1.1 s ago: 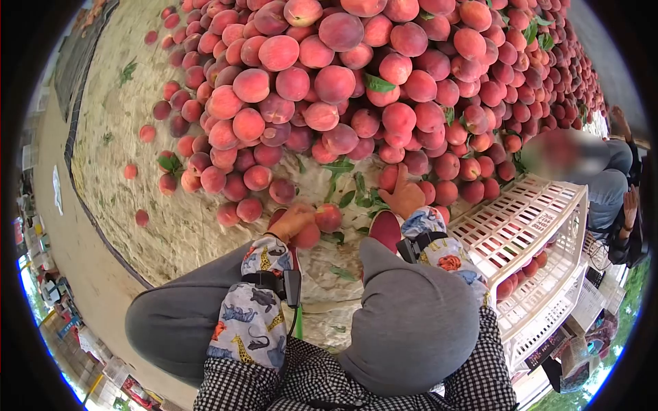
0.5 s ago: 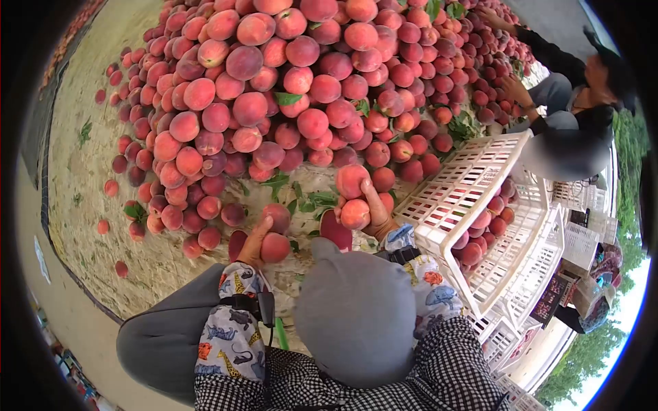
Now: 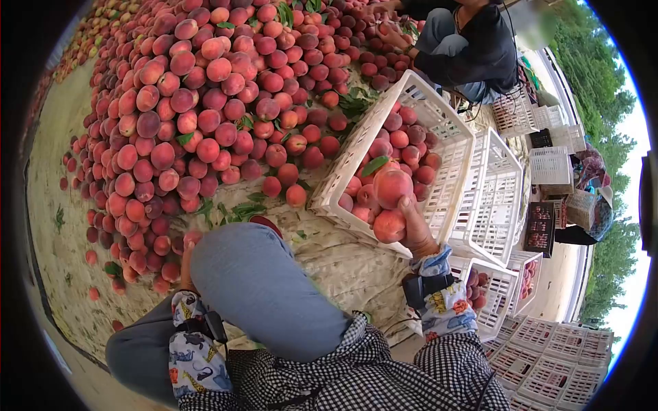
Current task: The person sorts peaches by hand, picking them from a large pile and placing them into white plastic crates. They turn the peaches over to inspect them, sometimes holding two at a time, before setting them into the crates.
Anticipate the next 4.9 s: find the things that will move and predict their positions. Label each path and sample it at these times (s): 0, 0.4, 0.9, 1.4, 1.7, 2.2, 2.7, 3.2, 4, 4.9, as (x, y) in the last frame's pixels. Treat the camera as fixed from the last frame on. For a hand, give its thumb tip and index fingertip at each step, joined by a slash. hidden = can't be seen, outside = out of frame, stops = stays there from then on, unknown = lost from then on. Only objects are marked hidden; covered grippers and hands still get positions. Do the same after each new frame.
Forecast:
red peach: (393, 188) (426, 222) hidden hidden hidden hidden hidden hidden hidden hidden
large pink-red peach: (194, 260) (178, 260) (151, 259) (333, 201) (346, 191) (338, 183) (375, 165) (402, 169) hidden hidden
left hand: (202, 240)/(220, 243) (189, 244)/(203, 243) (129, 239)/(142, 225) (303, 144)/(333, 141) (323, 143)/(344, 146) (315, 137)/(337, 141) (345, 134)/(360, 138) (356, 140)/(368, 141) (167, 187)/(177, 176) (140, 206)/(125, 215)
right hand: (403, 201)/(380, 191) (429, 223)/(438, 206) (427, 178)/(429, 163) (379, 173)/(394, 156) (370, 173)/(376, 158) (381, 145)/(389, 144) (407, 146)/(380, 139) (419, 165)/(408, 158) (329, 193)/(320, 183) (230, 196)/(225, 193)

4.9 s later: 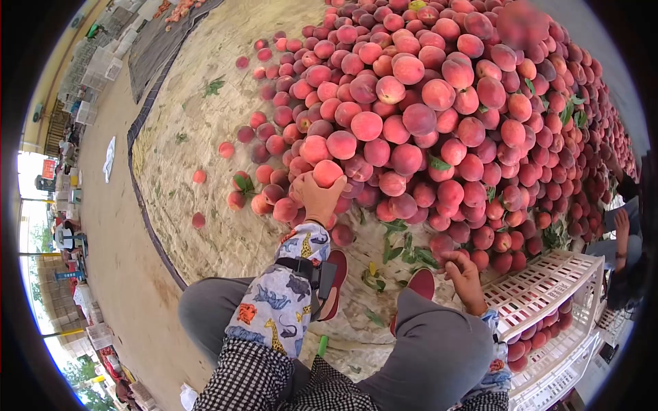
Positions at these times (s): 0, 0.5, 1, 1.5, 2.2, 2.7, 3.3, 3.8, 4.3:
bright orange-red peach: (328, 174) (464, 269) (484, 299) (530, 352) (510, 353) hidden hidden hidden hidden
pink-red peach: hidden hidden hidden (382, 222) (428, 287) (454, 308) (509, 352) (513, 351) (504, 325)
left hand: (347, 182)/(318, 170) (397, 233)/(379, 205) (323, 206)/(312, 192) (392, 220)/(394, 216) (444, 289)/(448, 299) (388, 296)/(392, 288) (524, 374)/(530, 326) (556, 391)/(567, 367) (401, 291)/(416, 274)
right hand: (448, 264)/(444, 254) (482, 259)/(461, 252) (499, 298)/(490, 283) (532, 355)/(544, 345) (504, 357)/(525, 343) (521, 347)/(540, 333) (529, 362)/(537, 348) (516, 362)/(531, 350) (502, 346)/(521, 330)

